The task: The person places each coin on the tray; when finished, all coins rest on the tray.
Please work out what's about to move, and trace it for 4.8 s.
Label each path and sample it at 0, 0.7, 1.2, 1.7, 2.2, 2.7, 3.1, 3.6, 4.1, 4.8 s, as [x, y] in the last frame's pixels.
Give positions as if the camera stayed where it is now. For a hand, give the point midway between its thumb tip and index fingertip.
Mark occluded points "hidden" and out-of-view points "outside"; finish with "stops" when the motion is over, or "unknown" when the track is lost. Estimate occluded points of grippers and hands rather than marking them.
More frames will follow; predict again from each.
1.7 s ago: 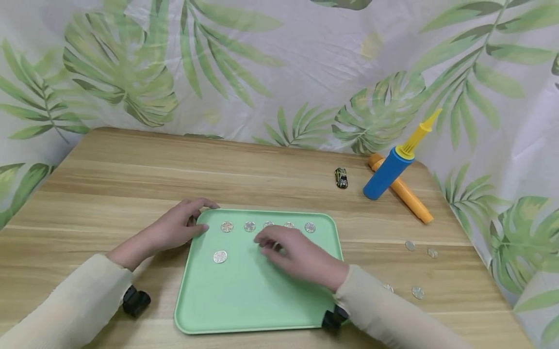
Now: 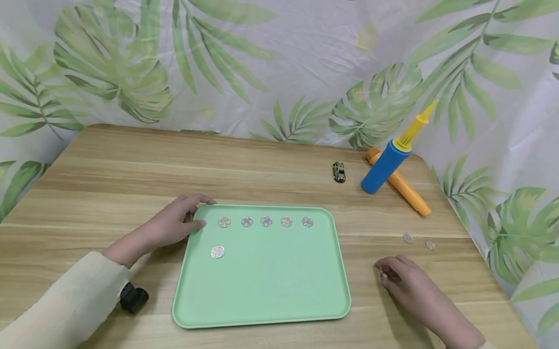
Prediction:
silver coin: [383, 276] hidden hidden [353, 249] [291, 244] [256, 248] [245, 249] stops
right hand: [367, 274] [367, 271] [366, 273] [339, 247] [280, 243] [246, 248] [236, 249] [233, 248] [242, 250] [333, 229]

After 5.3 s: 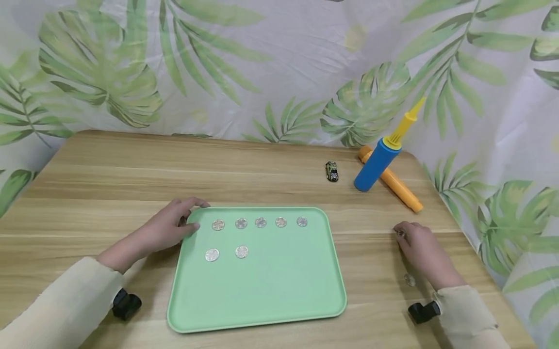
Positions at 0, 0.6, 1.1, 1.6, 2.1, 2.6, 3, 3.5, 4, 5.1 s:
silver coin: [399, 234] [398, 234] [384, 230] [370, 227] [355, 223] [293, 246] [276, 252] [266, 251] stops
right hand: [383, 232] [386, 235] [384, 233] [382, 234] [342, 221] [283, 244] [266, 251] [255, 251] [259, 248] [369, 264]

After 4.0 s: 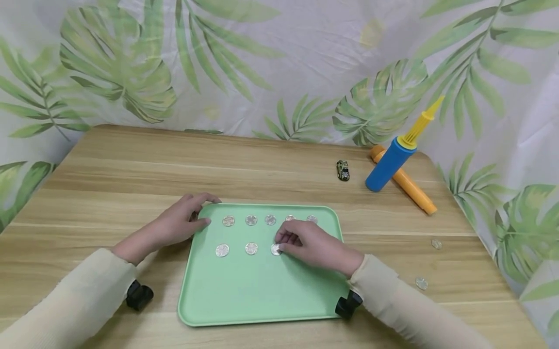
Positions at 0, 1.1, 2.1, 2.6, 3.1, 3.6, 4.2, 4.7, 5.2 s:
silver coin: [422, 284] hidden [411, 281] [409, 281] [382, 261] [355, 240] [302, 246] [297, 248] [296, 249]
right hand: [268, 245] [379, 266] [392, 276] [391, 275] [380, 265] [344, 238] [292, 245] [284, 247] [286, 244]

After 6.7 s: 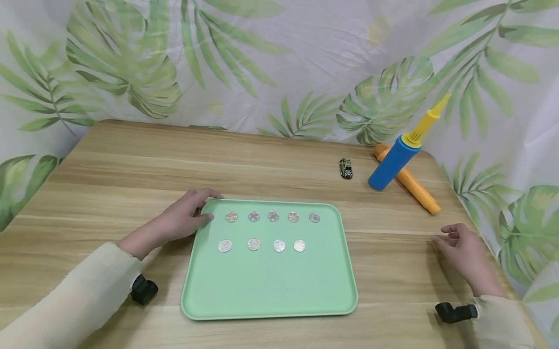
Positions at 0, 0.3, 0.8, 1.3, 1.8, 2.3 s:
silver coin: [438, 240] [439, 239] [438, 241] [415, 236] [389, 231] [360, 225]
right hand: [425, 231] [424, 234] [425, 236] [424, 239] [403, 229] [350, 223]

